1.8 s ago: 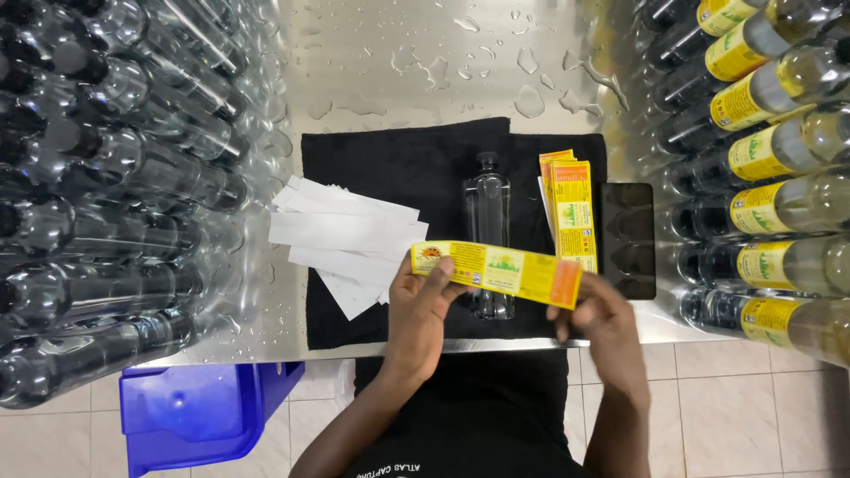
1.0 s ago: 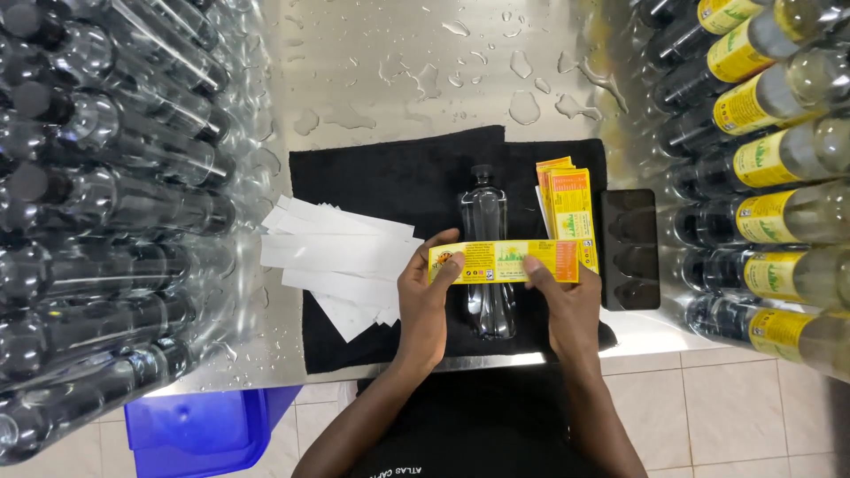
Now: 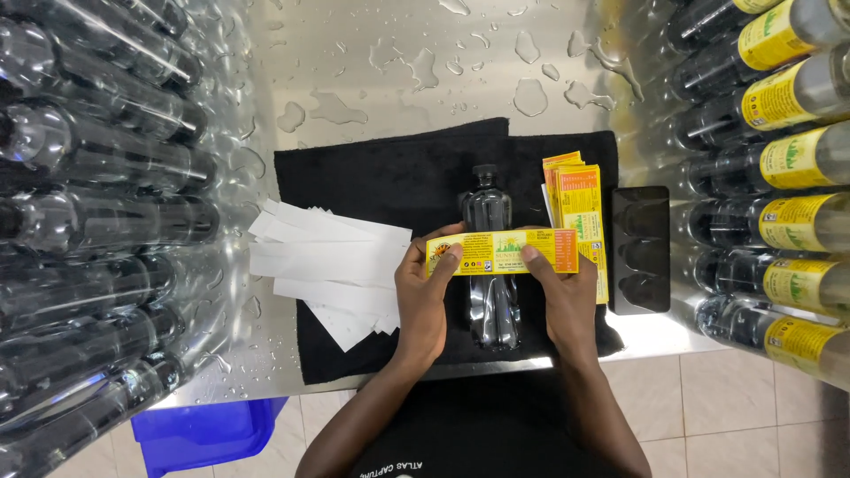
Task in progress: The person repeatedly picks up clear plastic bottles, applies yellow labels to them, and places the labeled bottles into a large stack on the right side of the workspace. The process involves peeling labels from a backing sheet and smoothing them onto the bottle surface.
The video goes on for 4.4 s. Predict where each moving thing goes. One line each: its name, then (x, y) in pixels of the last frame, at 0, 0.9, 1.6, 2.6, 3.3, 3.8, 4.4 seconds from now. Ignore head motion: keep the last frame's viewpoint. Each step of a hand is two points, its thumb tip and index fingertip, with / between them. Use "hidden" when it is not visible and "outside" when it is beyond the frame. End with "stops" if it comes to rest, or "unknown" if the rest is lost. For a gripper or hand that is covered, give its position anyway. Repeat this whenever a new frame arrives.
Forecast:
clear plastic bottle with black cap: (490, 255) (490, 255) (490, 255) (499, 271) (568, 310) (549, 333) (511, 305)
yellow label: (502, 252) (503, 251) (504, 250) (519, 282) (575, 352) (557, 385) (527, 324)
left hand: (461, 251)/(446, 248) (462, 249)/(448, 244) (464, 251)/(450, 245) (489, 296)/(478, 290) (504, 431)/(454, 396) (516, 468)/(520, 367) (492, 403)/(519, 269)
right hand: (519, 247)/(532, 243) (519, 245)/(530, 243) (522, 244)/(529, 246) (528, 294)/(535, 272) (525, 413)/(540, 355) (516, 361)/(584, 330) (525, 329)/(582, 305)

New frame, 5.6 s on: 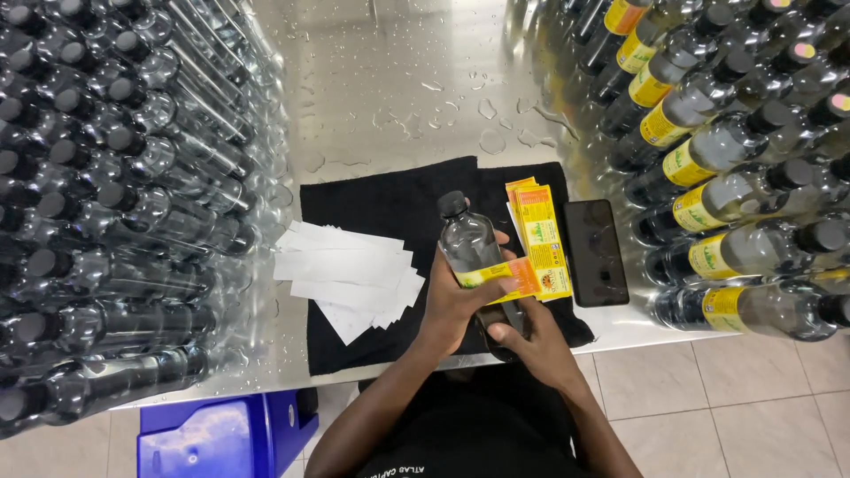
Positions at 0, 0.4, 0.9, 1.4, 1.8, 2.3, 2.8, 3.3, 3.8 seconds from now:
clear plastic bottle with black cap: (479, 272) (481, 267) (483, 268) (491, 270) (492, 267) (489, 266) (492, 285) (542, 310) outside
yellow label: (491, 278) (491, 283) (490, 281) (494, 278) (499, 281) (500, 275) (493, 285) (541, 317) (570, 8)
left hand: (517, 289)/(482, 226) (500, 270)/(476, 216) (508, 266)/(490, 235) (533, 285)/(500, 237) (524, 270)/(507, 237) (513, 258)/(493, 221) (539, 292)/(491, 235) (560, 335)/(542, 263) outside
right hand: (492, 327)/(495, 288) (483, 327)/(498, 292) (477, 327)/(511, 284) (485, 321)/(525, 276) (489, 321)/(534, 279) (496, 309)/(543, 276) (502, 341)/(541, 296) (524, 376)/(579, 316) (587, 307)/(640, 286)

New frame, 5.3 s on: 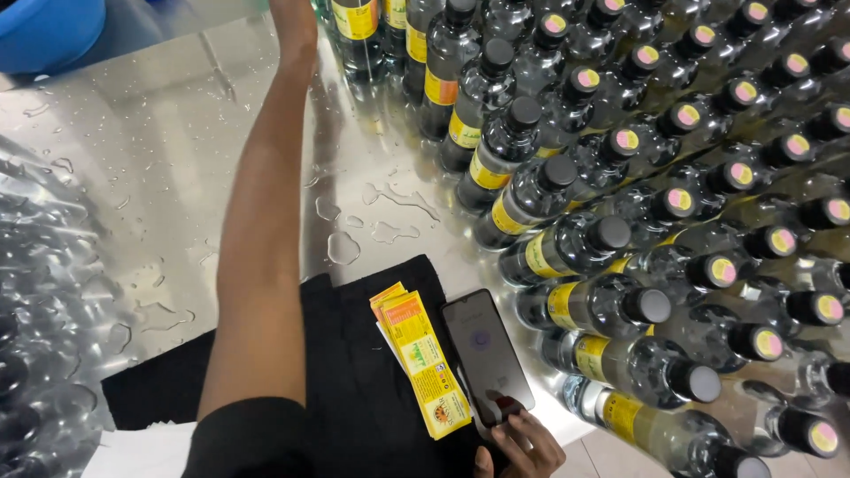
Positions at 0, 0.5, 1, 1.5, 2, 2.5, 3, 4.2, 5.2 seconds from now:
right hand: (480, 448)/(497, 428) (481, 445)/(493, 431) (480, 446)/(495, 432) (480, 450)/(494, 434) (482, 451)/(492, 436) outside outside outside/(371, 475) outside/(368, 470)

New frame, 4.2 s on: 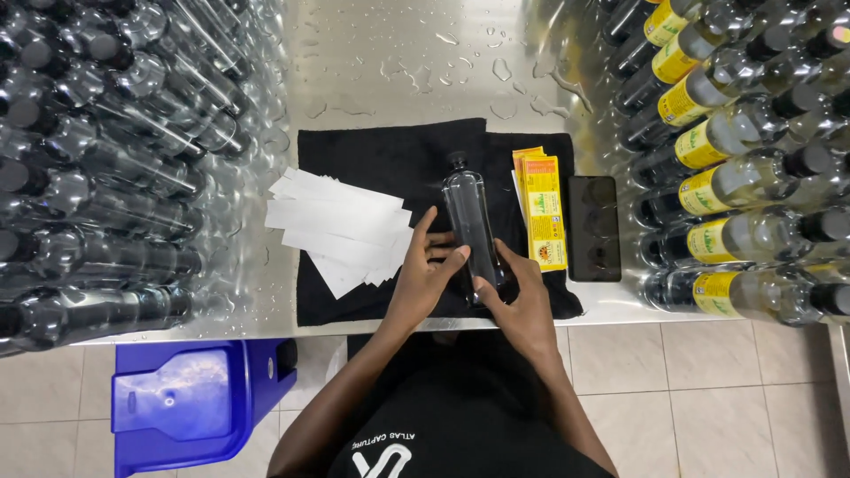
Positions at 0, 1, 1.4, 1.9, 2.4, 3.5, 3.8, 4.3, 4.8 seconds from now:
yellow label: (545, 212) (545, 212) (545, 212) (545, 212) (545, 212) (545, 272) (535, 280) (515, 289) (523, 286)
white label backing strip: hidden hidden hidden hidden hidden (549, 273) (538, 285) (518, 292) (525, 289)
left hand: (467, 250)/(431, 210) (466, 260)/(449, 224) (463, 261)/(451, 225) (459, 262)/(446, 227) (461, 262)/(445, 227) (489, 273)/(470, 222) (482, 269)/(482, 253) (499, 287)/(499, 276) (472, 277)/(472, 265)
right hand: (474, 280)/(499, 242) (473, 274)/(500, 236) (483, 267)/(495, 240) (467, 276)/(492, 241) (461, 291)/(491, 243) (619, 314)/(628, 301) (587, 312)/(608, 292) (503, 300)/(517, 276) (563, 297)/(566, 295)

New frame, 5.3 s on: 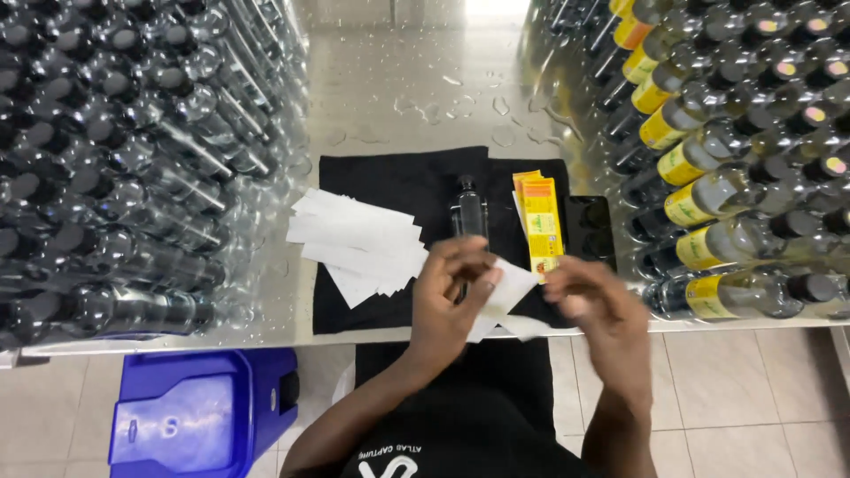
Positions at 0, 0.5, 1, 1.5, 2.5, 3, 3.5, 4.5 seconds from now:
yellow label: (505, 296) (543, 270) (494, 301) (493, 272) (490, 262) (504, 266) (509, 319) (471, 266)
white label backing strip: (505, 296) (543, 273) (493, 312) (379, 250) (355, 233) stops
left hand: (495, 274)/(480, 242) (503, 325)/(494, 276) (491, 312)/(515, 283) (333, 223)/(352, 208) (418, 269)/(464, 268) (414, 279)/(477, 271) (467, 314)/(469, 270) (449, 275)/(453, 265)
right hand: (572, 296)/(560, 266) (582, 286)/(584, 276) (500, 318)/(499, 304) (553, 304)/(555, 290) (461, 323)/(459, 289) (534, 280)/(532, 279) (538, 324)/(538, 318) (493, 326)/(481, 299)

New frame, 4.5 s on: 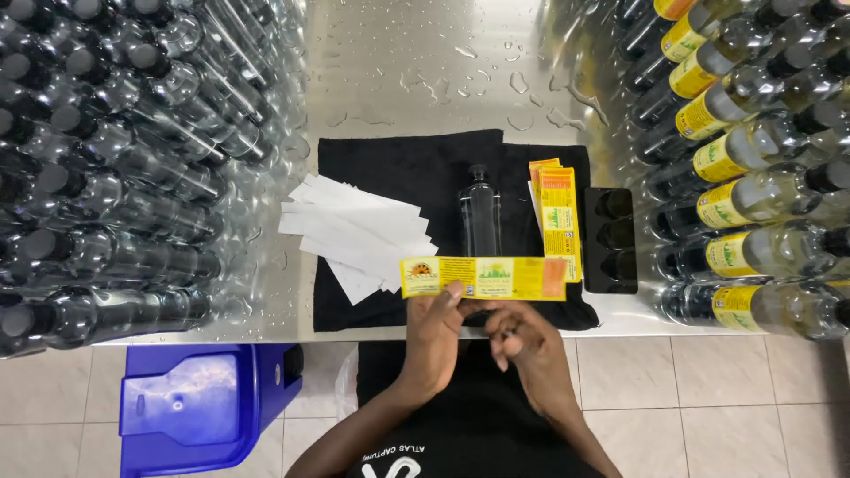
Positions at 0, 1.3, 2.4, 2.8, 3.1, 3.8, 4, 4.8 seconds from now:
yellow label: (483, 278) (491, 221) stops
left hand: (459, 285)/(463, 271) (469, 216)/(461, 202) (474, 223)/(465, 222) (475, 221)/(463, 219) stops
right hand: (505, 341)/(492, 305) (512, 218)/(521, 220) (515, 228)/(519, 225) stops

